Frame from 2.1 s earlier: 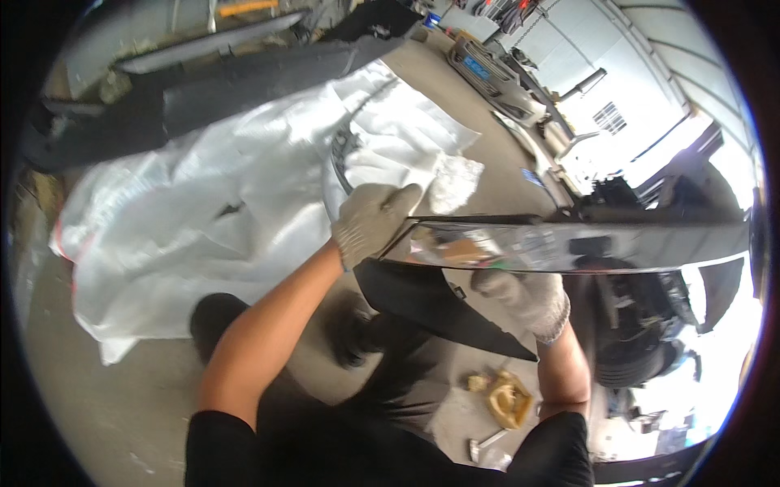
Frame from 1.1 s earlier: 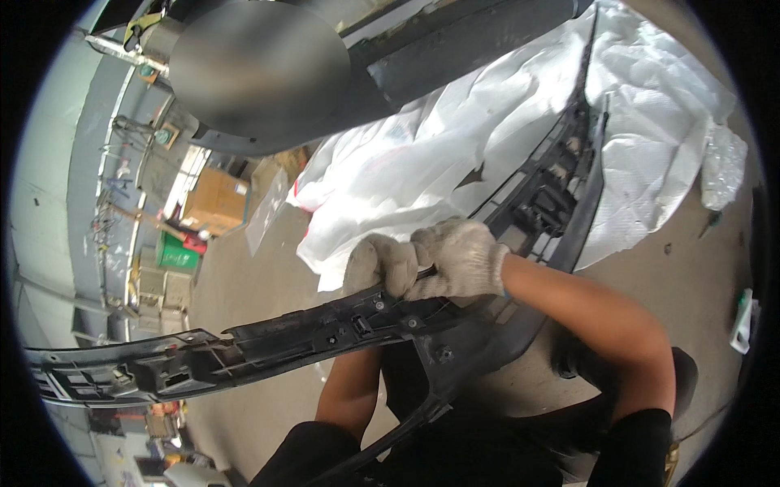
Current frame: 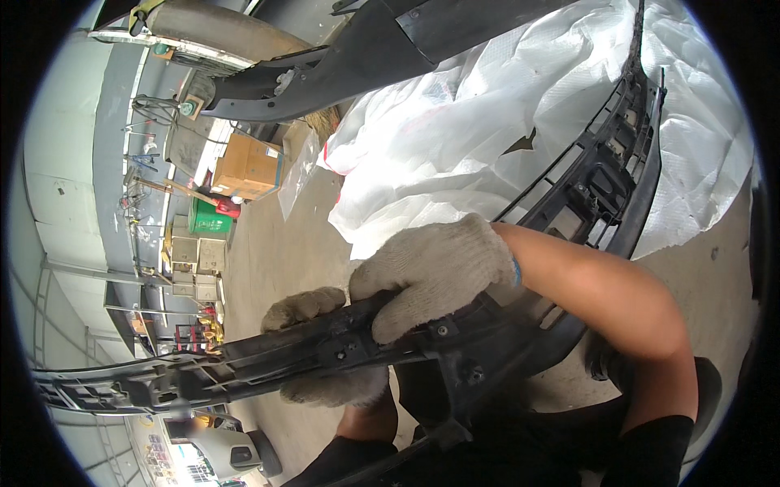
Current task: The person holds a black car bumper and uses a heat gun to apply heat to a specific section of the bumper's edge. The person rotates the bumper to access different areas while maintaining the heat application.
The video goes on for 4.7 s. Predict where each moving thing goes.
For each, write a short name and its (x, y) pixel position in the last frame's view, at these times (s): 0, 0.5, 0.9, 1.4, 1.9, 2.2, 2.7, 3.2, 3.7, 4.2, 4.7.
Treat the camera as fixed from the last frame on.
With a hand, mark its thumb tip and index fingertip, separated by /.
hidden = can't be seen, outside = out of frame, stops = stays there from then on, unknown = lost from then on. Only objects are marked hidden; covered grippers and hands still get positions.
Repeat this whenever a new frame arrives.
black bumper grille with chrome front: (606, 185) (584, 186) (582, 185) (584, 186) (584, 192) (583, 190) (584, 183) (471, 169) (426, 236) (525, 169) (576, 137)
chrome trim strip: (140, 387) (142, 374) (130, 371) (138, 376) (131, 373) (128, 380) (233, 206) (424, 196) (424, 181) (449, 182) (449, 182)
left hand: (287, 396)/(275, 309) (255, 407)/(249, 308) (247, 406)/(249, 306) (199, 396)/(196, 320) (174, 387)/(155, 333) (180, 378)/(159, 344) (264, 228)/(257, 216) (426, 201)/(424, 193) (451, 196)/(450, 182) (469, 140)/(508, 129) (423, 154)/(460, 143)
right hand: (385, 332)/(383, 312) (382, 330)/(390, 305) (384, 337)/(385, 293) (399, 330)/(390, 291) (397, 338)/(381, 288) (401, 329)/(380, 288) (406, 328)/(362, 284) (460, 347)/(401, 292) (466, 339)/(436, 304) (398, 248)/(363, 173) (322, 178)/(301, 144)

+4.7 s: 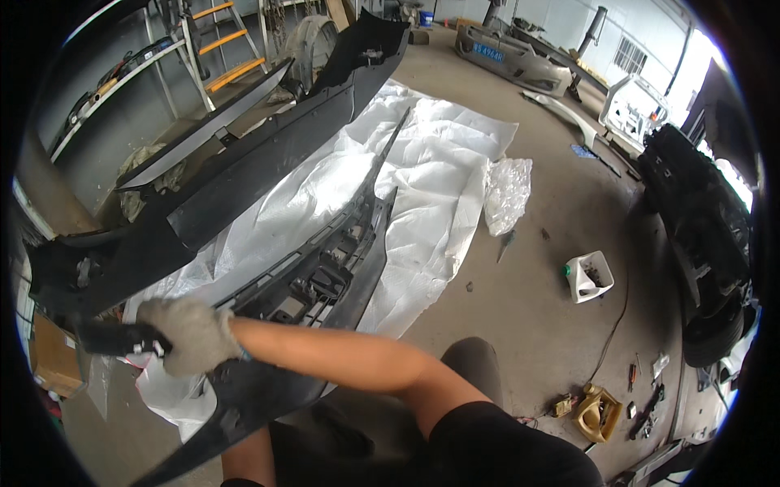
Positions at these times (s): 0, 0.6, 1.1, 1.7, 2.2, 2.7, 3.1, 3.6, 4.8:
black bumper grille with chrome front: (323, 278) (390, 280) (434, 273) (429, 285) (450, 314) (557, 389) (518, 399) (527, 407) (501, 368)
left hand: (230, 323)/(249, 308) (324, 291)/(351, 276) (423, 267)/(442, 269) (395, 276)/(429, 282) (388, 278)/(418, 273) (386, 272)/(423, 278) (394, 271)/(444, 264) (355, 316)/(403, 300) (384, 378)/(400, 367)
right hand: (170, 354)/(148, 327) (284, 371)/(242, 318) (562, 420)/(585, 368) (565, 363)/(569, 348) (614, 422)/(625, 393) unknown

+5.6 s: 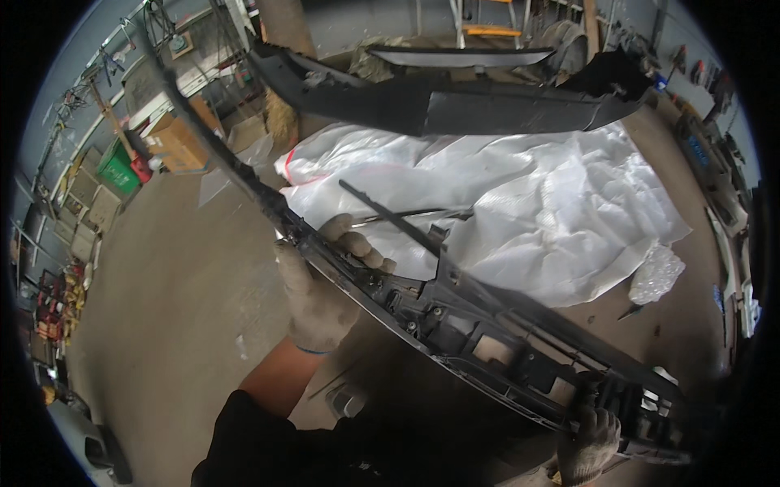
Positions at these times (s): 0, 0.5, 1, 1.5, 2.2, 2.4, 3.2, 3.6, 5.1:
black bumper grille with chrome front: (591, 392) (554, 418) (543, 407) (559, 410) (569, 418) (569, 417) (571, 418) (572, 420) (579, 421)
left hand: (272, 244)/(348, 222) (222, 284)/(291, 265) (222, 289)/(285, 261) (356, 340)/(354, 296) (350, 324)/(349, 303) (348, 322)/(346, 302) (359, 328)/(362, 314) (360, 329)/(363, 315) (389, 360)/(399, 349)
right hand: (569, 426)/(583, 411) (512, 457)/(525, 432) (505, 446)/(517, 422) (506, 447)/(519, 421) (504, 447)/(517, 423) stops

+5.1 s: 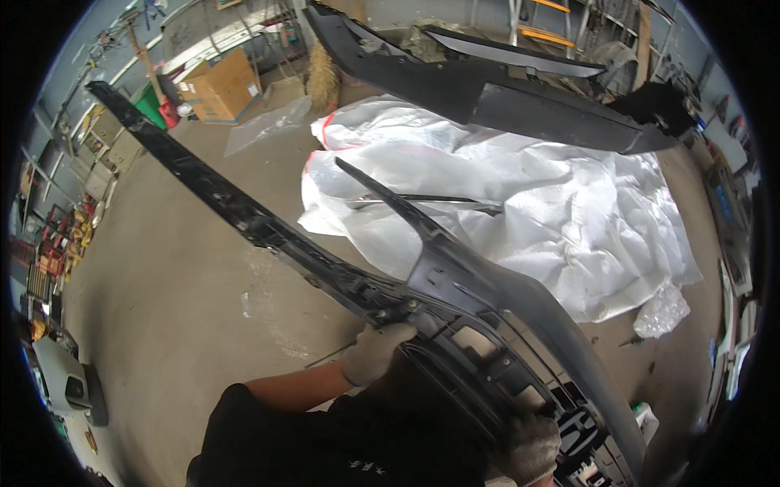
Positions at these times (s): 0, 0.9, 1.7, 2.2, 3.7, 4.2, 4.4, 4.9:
black bumper grille with chrome front: (575, 432) (581, 431) (579, 432) (578, 433) (546, 374) (530, 342) (531, 343) (530, 365)
left hand: (407, 337)/(419, 328) (370, 290)/(369, 266) (375, 292)/(378, 272) (380, 295)/(384, 275) (549, 285)/(573, 256) (539, 286)/(544, 264) (540, 291)/(545, 269) (535, 301)/(543, 276)
right hand: (500, 448)/(512, 425) (498, 446)/(513, 434) (496, 444)/(509, 429) (499, 444)/(512, 431) (475, 404)/(482, 393) outside outside outside

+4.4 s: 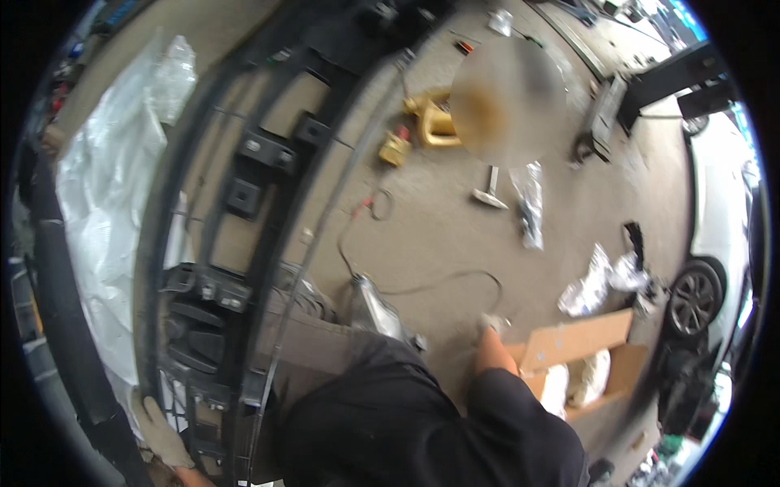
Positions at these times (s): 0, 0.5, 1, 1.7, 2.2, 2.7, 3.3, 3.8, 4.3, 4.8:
black bumper grille with chrome front: (195, 336) (210, 331) (216, 321) (220, 312) (218, 282) (212, 283) (239, 312) (280, 265) (277, 442) (237, 485)
corded plastic-welding heat tool: (497, 324) (492, 315) (555, 188) (161, 126) (104, 360) (121, 357) (44, 367) (121, 434) (135, 389) (136, 379)
left hand: (147, 400)/(135, 389) (153, 405)/(139, 395) (158, 399)/(143, 391) (164, 400)/(148, 392) (165, 405)/(159, 404) (165, 405)/(157, 404) (210, 368)/(183, 360) (225, 340)/(213, 338) (236, 437)/(216, 422) outside
right hand: (482, 319)/(487, 323) (477, 315)/(483, 314) (555, 191)/(554, 183) (221, 309)/(159, 223) (141, 433)/(105, 417) (145, 411)/(110, 391) unknown

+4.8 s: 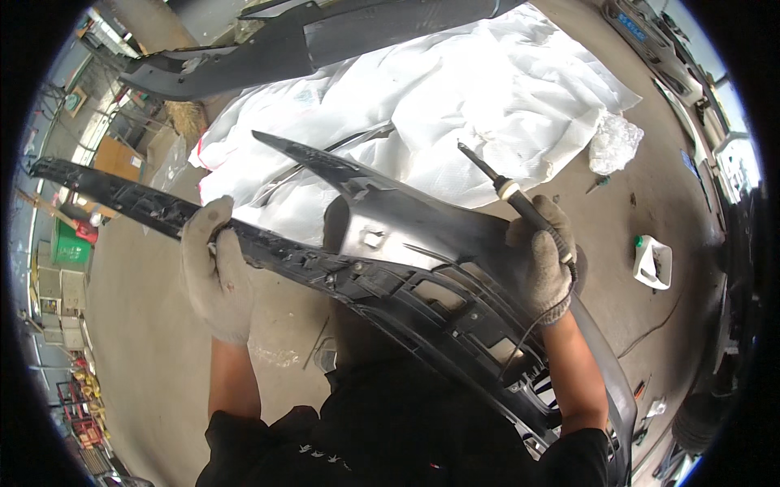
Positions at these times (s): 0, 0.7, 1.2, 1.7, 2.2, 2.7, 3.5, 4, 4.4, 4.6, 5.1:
black bumper grille with chrome front: (530, 371) (517, 372) (481, 373) (446, 396) (433, 407) (432, 408) (414, 398) (464, 414) (497, 398) (472, 395) (478, 380)
corded plastic-welding heat tool: (514, 197) (515, 200) (532, 199) (619, 279) (502, 381) (478, 390) (442, 391) (675, 322) (554, 246) (443, 197) (446, 193)
left hand: (225, 235)/(226, 211) (282, 278)/(290, 273) (311, 226)/(318, 201) (342, 181)/(334, 146) (367, 193)/(337, 138) (354, 194)/(327, 139) (356, 194)/(329, 164) (335, 194)/(335, 149) (292, 248)/(302, 226) (292, 296)/(297, 293) (349, 176)/(361, 169)
right hand: (543, 239)/(540, 202) (550, 239)/(543, 202) (568, 225)/(549, 205) (632, 351)/(641, 305) (485, 448)/(521, 409) (465, 434)/(483, 423) (435, 436)/(438, 428) (654, 395)/(696, 337) (582, 298)/(584, 238) (456, 230)/(467, 188) (454, 238)/(457, 190)

